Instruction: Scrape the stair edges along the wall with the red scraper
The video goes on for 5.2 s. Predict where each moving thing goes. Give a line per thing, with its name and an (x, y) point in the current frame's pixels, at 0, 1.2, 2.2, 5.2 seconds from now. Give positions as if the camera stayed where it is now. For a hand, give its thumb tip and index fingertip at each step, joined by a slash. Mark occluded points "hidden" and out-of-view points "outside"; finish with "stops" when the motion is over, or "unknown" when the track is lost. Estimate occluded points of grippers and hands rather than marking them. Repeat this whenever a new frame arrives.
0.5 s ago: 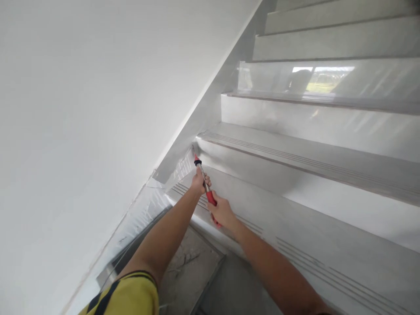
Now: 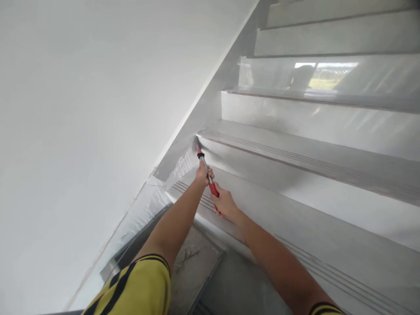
red-handled scraper: (209, 178) (209, 176) (203, 191) (201, 196)
left hand: (198, 163)/(206, 170) (199, 160)/(207, 168) (193, 172)/(201, 180) (217, 228)/(216, 222)
right hand: (211, 200)/(211, 188) (211, 198)/(210, 187) (203, 215)/(203, 201) (199, 225)/(200, 214)

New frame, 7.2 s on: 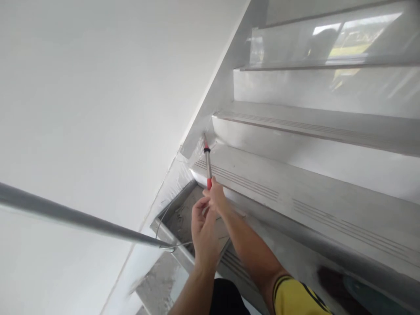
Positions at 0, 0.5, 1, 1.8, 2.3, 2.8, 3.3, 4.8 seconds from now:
left hand: (211, 204)/(206, 200) (218, 205)/(214, 200) (220, 205)/(219, 201) (225, 204)/(224, 200) stops

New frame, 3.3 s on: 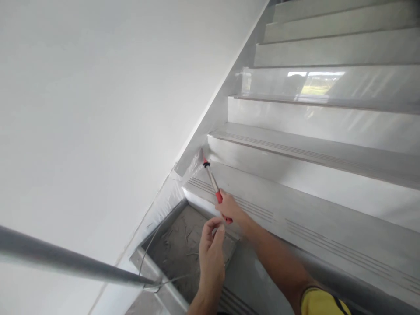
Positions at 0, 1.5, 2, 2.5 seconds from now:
red-handled scraper: (216, 186) (216, 188) (219, 201) (219, 185)
left hand: (222, 226)/(221, 222) (223, 227)/(221, 223) (219, 225)/(215, 220) (210, 191)/(218, 190)
right hand: (217, 209)/(217, 194) (218, 211)/(217, 199) (224, 217)/(220, 200) (224, 193)/(223, 190)

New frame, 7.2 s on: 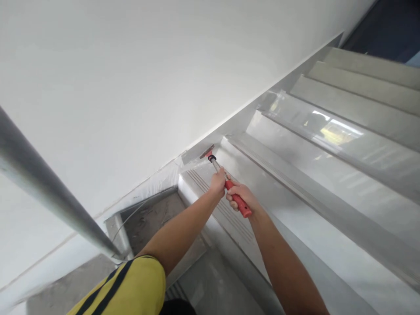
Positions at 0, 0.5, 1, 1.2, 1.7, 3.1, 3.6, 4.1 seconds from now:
red-handled scraper: (226, 181) (227, 180) (228, 181) (228, 180) (217, 191) (205, 200) stops
left hand: (223, 168)/(227, 173) (222, 166)/(225, 173) (223, 169)/(227, 174) (223, 169)/(227, 174) (215, 175)/(217, 181) unknown
right hand: (229, 193)/(223, 184) (228, 194)/(223, 186) (231, 193)/(226, 185) (232, 193)/(225, 185) (219, 208)/(214, 199) (204, 221)/(200, 209) stops

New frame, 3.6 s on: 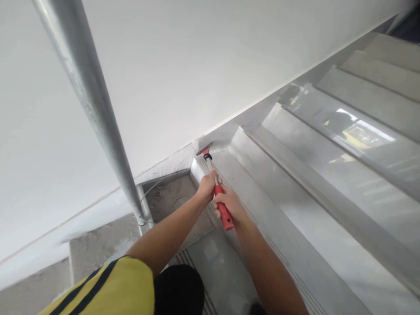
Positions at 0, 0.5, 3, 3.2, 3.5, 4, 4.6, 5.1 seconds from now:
red-handled scraper: (217, 184) (215, 184) (224, 182) (228, 178) (232, 175) (234, 179) (243, 167) (246, 168)
right hand: (216, 200)/(212, 191) (215, 200)/(213, 191) (226, 190)/(225, 185) (231, 187)/(229, 183) (236, 181)/(238, 182) (240, 186)/(236, 184) (254, 177)/(250, 172) (256, 177)/(251, 172)

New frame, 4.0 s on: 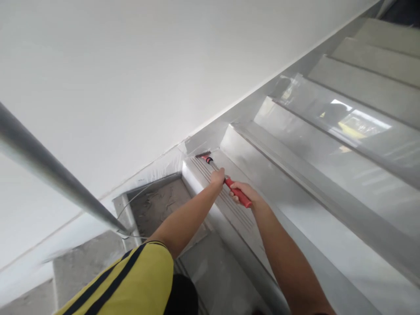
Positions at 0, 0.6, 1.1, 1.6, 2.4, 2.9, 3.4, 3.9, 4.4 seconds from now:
red-handled scraper: (226, 179) (235, 165) (238, 166) (241, 167) (236, 171) (230, 174) (224, 177) (223, 178) (219, 181)
left hand: (224, 168)/(226, 170) (229, 156)/(232, 161) (230, 157)/(233, 162) unknown
right hand: (231, 186)/(228, 185) (246, 176)/(242, 171) (248, 176)/(244, 170) (249, 176)/(245, 170) (245, 180)/(240, 172) (243, 182)/(238, 174) (234, 189)/(231, 178) (235, 191)/(231, 179) (230, 193)/(225, 181)

